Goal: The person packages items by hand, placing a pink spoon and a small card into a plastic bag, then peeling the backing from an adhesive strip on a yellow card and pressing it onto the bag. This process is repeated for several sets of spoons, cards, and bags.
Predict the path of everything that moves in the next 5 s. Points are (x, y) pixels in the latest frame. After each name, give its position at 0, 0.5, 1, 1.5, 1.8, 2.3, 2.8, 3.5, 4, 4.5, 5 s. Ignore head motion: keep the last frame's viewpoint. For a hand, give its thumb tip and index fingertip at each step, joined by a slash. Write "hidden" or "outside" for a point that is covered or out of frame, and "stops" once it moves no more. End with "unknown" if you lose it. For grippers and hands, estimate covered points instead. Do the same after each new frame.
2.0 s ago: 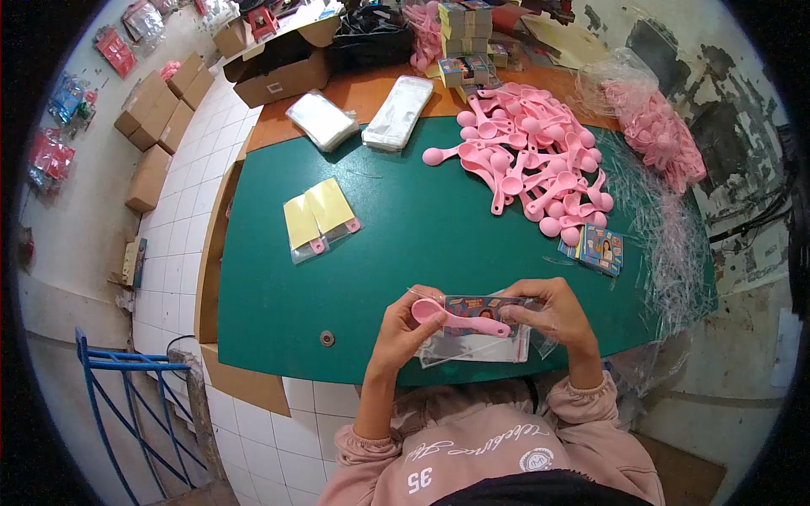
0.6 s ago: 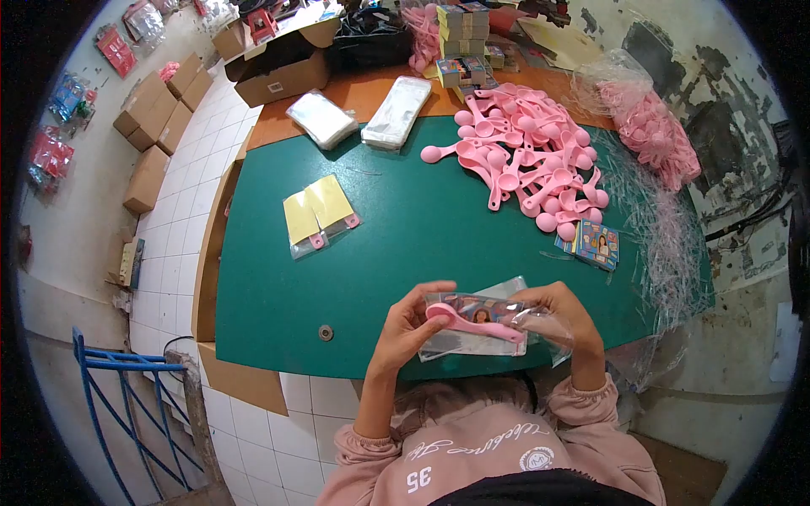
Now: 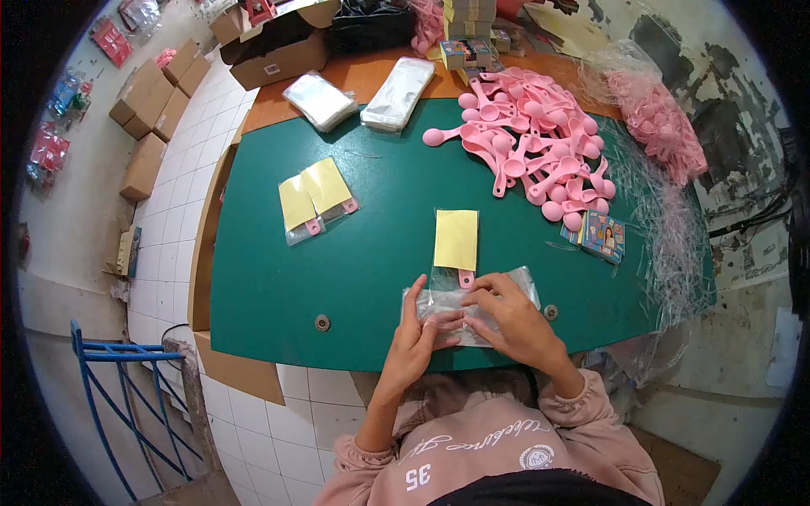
clear bag packed with pink spoon and card: (454, 253) (460, 258) (457, 261) (451, 262) (458, 269) (463, 283) (463, 281) (446, 292) (327, 203) stops
pink plastic spoon: hidden hidden hidden hidden hidden hidden hidden hidden (558, 185) (567, 229) (551, 273)
left hand: (435, 314)/(418, 279) (436, 317)/(417, 276) (439, 316)/(423, 270) (449, 320)/(469, 300) (422, 316)/(429, 296) (449, 324)/(443, 320) (449, 310)/(441, 307) (430, 300)/(423, 277) (497, 282)/(495, 261) (497, 286)/(500, 267) (486, 275)/(483, 266)
right hand: (470, 327)/(469, 302) (454, 337)/(456, 321) (463, 345)/(464, 332) (524, 292)/(519, 254) (486, 311)/(484, 295) (487, 309)/(489, 309) (489, 300)/(492, 299) (490, 316)/(478, 287) (544, 191)/(537, 180) (591, 254)/(587, 249) (575, 267)/(574, 257)

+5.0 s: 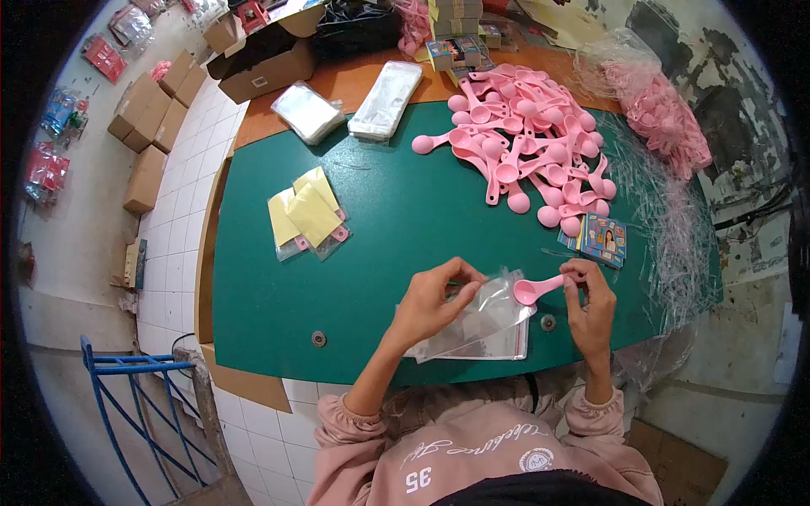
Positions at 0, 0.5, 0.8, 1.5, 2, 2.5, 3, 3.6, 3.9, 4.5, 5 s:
pink plastic spoon: (544, 286) (527, 279) (496, 300) (435, 294) (454, 301) (447, 310) (464, 317) (462, 324) (463, 327) (463, 328) (464, 335)
clear plastic bag: (475, 312) (472, 320) (484, 311) (453, 268) (466, 283) (465, 293) (480, 304) (479, 308) (480, 313) (480, 315) (483, 319)
picture card with yellow back: (605, 238) (605, 238) (605, 238) (606, 237) (579, 242) (520, 270) (519, 294) (550, 281) (537, 294) (537, 295) (524, 303)
left hand: (477, 289)/(474, 279) (480, 306)/(474, 267) (486, 299)/(493, 279) (447, 244)/(467, 252) (471, 262)/(487, 269) (466, 268)/(477, 276) (482, 291)/(481, 294) (486, 279)/(496, 286) (488, 286)/(497, 294) (491, 290)/(496, 295) (489, 298)/(488, 300)
right hand: (570, 278)/(568, 268) (555, 272)/(578, 251) (524, 284)/(535, 265) (622, 237)/(637, 230) (604, 241)/(609, 228) (547, 261)/(551, 250) (529, 274)/(523, 258) (565, 257)/(563, 246) (555, 266)/(551, 255) (552, 270)/(548, 259) (655, 187)/(647, 172)

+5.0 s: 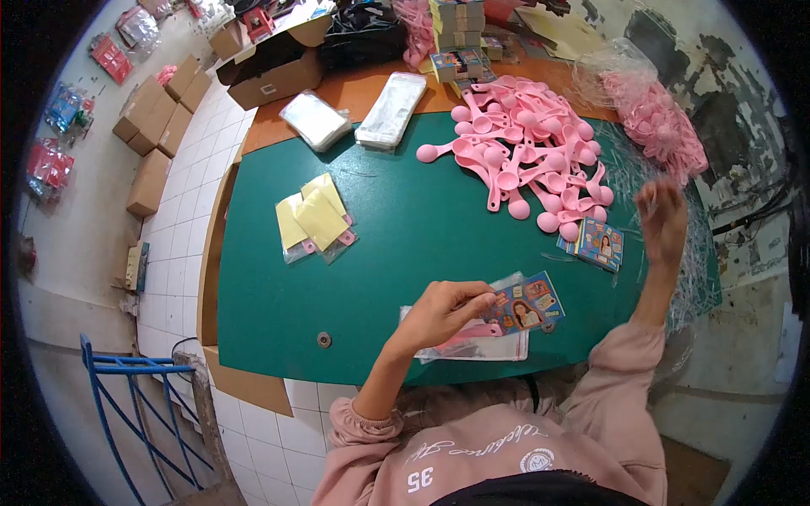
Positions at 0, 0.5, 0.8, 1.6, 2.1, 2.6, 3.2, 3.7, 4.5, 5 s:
pink plastic spoon: (467, 334) (460, 327) (463, 326) (485, 325) (469, 333) (479, 324) (462, 332) (473, 331) (460, 285) (456, 277)
clear plastic bag: (486, 319) (480, 308) (483, 308) (491, 308) (482, 314) (484, 317) (472, 327) (480, 326) (449, 277) (451, 272)
picture card with yellow back: (525, 304) (508, 289) (514, 290) (506, 297) (494, 306) (493, 311) (478, 319) (479, 317) (449, 263) (450, 258)
left hand: (492, 298)/(490, 301) (473, 288)/(480, 290) (480, 289)/(485, 290) (504, 297)/(499, 280) (483, 300)/(475, 301) (496, 313)/(490, 281) (436, 327)/(435, 300) (442, 329)/(443, 311) (448, 316)/(451, 289) (435, 334)/(422, 300)
right hand: (649, 190)/(641, 176) (624, 223)/(624, 196) (647, 203)/(644, 187) (514, 313)/(503, 292) (515, 307)/(511, 284) (502, 325)/(495, 308) (509, 324)/(509, 318) (506, 318)/(508, 308) (470, 299)/(479, 262) (465, 323)/(462, 302)

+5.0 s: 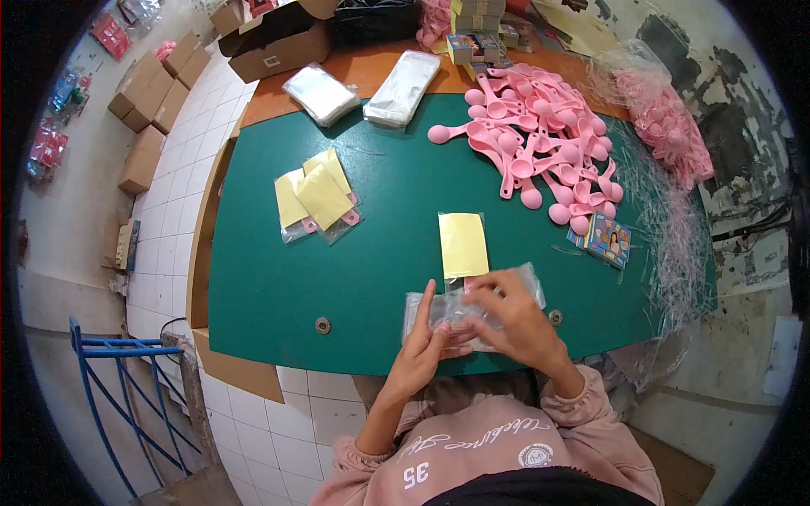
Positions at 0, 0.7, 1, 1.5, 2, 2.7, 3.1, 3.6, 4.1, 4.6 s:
left hand: (444, 323)/(430, 287) (450, 318)/(426, 268) (442, 300)/(430, 257) (440, 311)/(442, 277) (452, 316)/(437, 274) (446, 295)/(463, 276) (443, 299)/(462, 300) (436, 302)/(456, 303) (451, 311)/(448, 297) (452, 304)/(443, 293)
right hand: (477, 314)/(475, 291) (463, 345)/(464, 329) (485, 356)/(488, 340) (463, 349)/(465, 328) (462, 346)/(463, 332) (626, 218)/(629, 195) (483, 295)/(486, 279) (481, 296)/(480, 280) (488, 317)/(491, 302) (489, 314)/(490, 292)

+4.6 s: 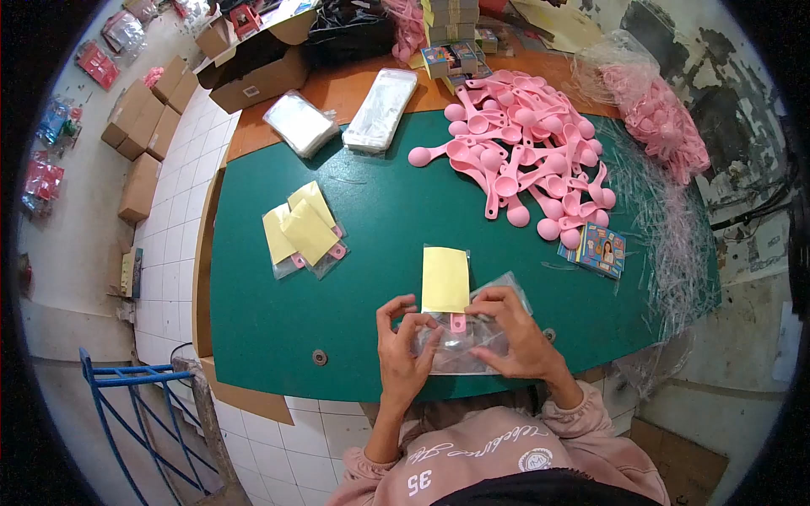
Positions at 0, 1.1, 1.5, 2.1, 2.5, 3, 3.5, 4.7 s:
pink plastic spoon: (454, 295) (454, 303) (458, 305) (456, 308) (456, 307) (414, 284) (329, 231) (329, 231)
clear plastic bag: (445, 293) (445, 301) (445, 304) (446, 303) (445, 302) (403, 277) (316, 228) (316, 228)
picture card with yellow back: (445, 280) (442, 289) (443, 295) (444, 296) (442, 296) (400, 269) (314, 221) (314, 221)
pink plastic spoon: (513, 201) (513, 201) (513, 201) (513, 201) (513, 201) (513, 201) (504, 221) (503, 210)
clear plastic bag: hidden hidden hidden (493, 300) (493, 300) (493, 300) (493, 305) (450, 265)
left hand: (439, 333)/(429, 324) (462, 349)/(449, 339) (451, 353)/(440, 342) (439, 342)/(433, 341) (435, 338)/(428, 333) (391, 317)/(385, 287) (487, 297)/(487, 277) (453, 238)/(452, 234)
right hand: (474, 344)/(473, 323) (479, 347)/(480, 327) (482, 345)/(485, 332) (479, 322)/(480, 321) (476, 320)/(484, 315) (500, 299)/(495, 279) (508, 234)/(502, 222) (521, 220)/(518, 211)

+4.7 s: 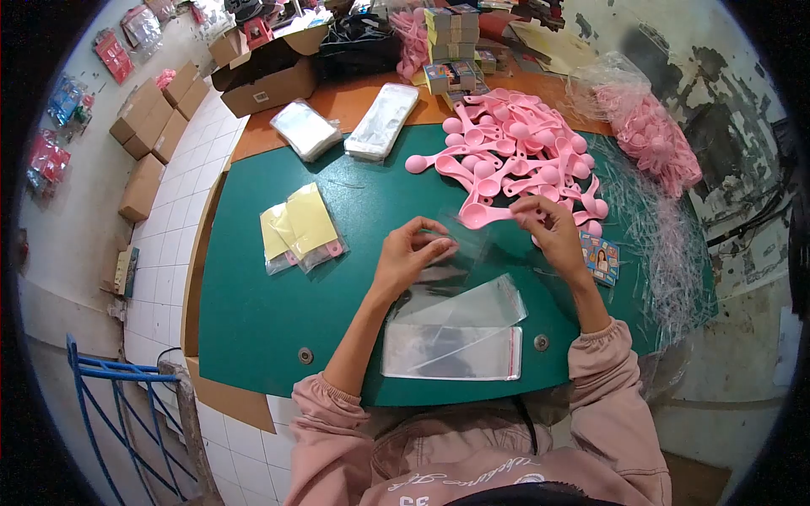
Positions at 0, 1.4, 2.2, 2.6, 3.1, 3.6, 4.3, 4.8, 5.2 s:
pink plastic spoon: (496, 214) (490, 237) (491, 233) (482, 250) (418, 290) (420, 296) (421, 299) stops
clear plastic bag: (443, 266) (453, 280) (453, 276) (459, 279) (436, 264) (437, 272) (435, 278) (434, 278) (439, 287)
picture card with yellow back: (600, 258) (600, 258) (600, 258) (600, 258) (594, 257) (587, 229) (498, 230) (494, 234) (467, 273)
left hand: (446, 239)/(445, 236) (459, 257)/(463, 241) (461, 249)/(466, 239) (467, 266)/(477, 277) (435, 236)/(454, 249) (446, 245)/(463, 257) (447, 249)/(463, 255) (446, 246)/(461, 257) (454, 261)/(459, 275)
right hand: (513, 222)/(510, 214) (510, 218)/(510, 199) (517, 221)/(531, 205) (504, 231)/(514, 215) (609, 250)/(623, 240) (609, 225)/(616, 217) (525, 217)/(529, 210) (520, 223)/(525, 211) (533, 237)/(523, 224)

